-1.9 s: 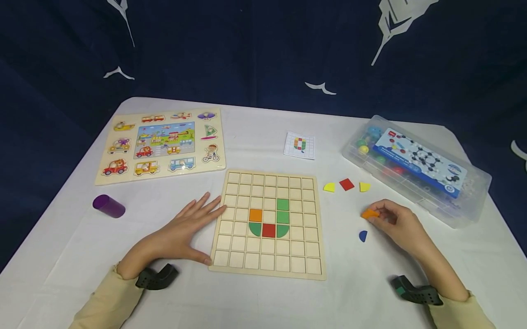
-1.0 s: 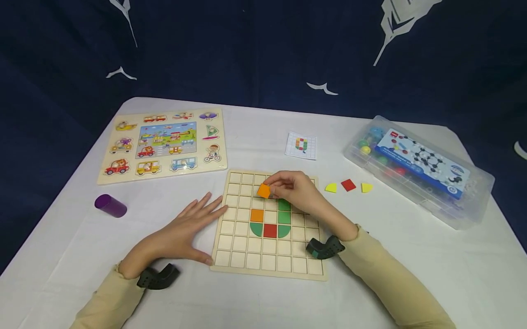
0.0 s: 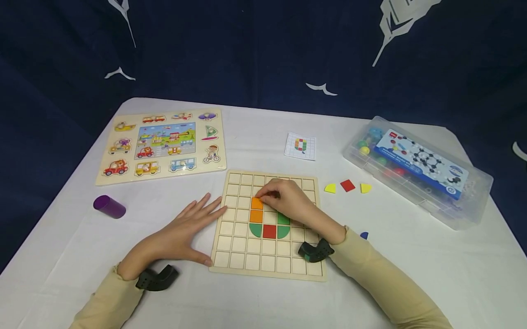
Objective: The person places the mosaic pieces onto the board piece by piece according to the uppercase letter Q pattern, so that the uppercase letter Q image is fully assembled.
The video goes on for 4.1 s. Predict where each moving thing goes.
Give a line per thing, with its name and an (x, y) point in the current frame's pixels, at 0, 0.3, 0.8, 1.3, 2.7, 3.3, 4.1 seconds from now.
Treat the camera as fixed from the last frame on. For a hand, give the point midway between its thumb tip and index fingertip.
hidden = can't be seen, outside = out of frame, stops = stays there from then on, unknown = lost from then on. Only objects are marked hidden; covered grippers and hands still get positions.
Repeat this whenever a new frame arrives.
yellow quarter-circle mosaic piece: (330, 188) (330, 188) (330, 188) (330, 188) (308, 175) (261, 184) (259, 192)
right hand: (265, 198) (279, 189) (341, 179) (338, 188) (317, 172) (270, 180) (267, 187)

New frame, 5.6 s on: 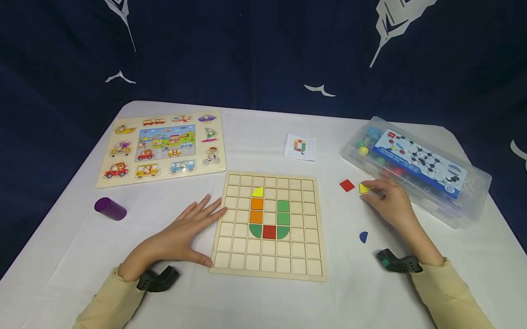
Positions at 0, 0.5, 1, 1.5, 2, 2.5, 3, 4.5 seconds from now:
yellow quarter-circle mosaic piece: (363, 189) (365, 190) (362, 189) (337, 177) (285, 188) (283, 194) stops
right hand: (369, 190) (370, 191) (366, 189) (341, 173) (293, 183) (289, 190) (288, 193) (355, 182)

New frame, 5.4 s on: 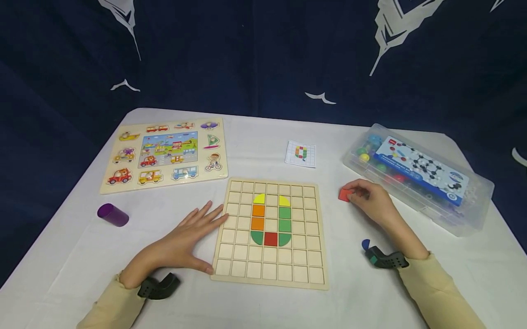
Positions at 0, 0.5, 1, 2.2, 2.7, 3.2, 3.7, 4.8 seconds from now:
red square mosaic piece: (345, 195) (342, 191) (295, 181) (272, 200) stops
right hand: (351, 192) (351, 186) (306, 177) (282, 194) (339, 188) (382, 224) (378, 242) (364, 240)

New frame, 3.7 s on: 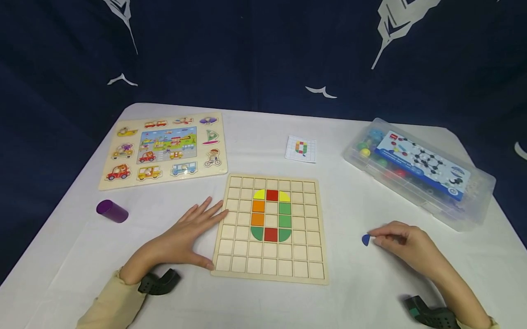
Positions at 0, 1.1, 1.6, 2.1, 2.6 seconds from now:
blue semicircle mosaic piece: (366, 239) (361, 236) (305, 235) (285, 249) hidden
right hand: (378, 237) (365, 236) (310, 236) (288, 250) unknown

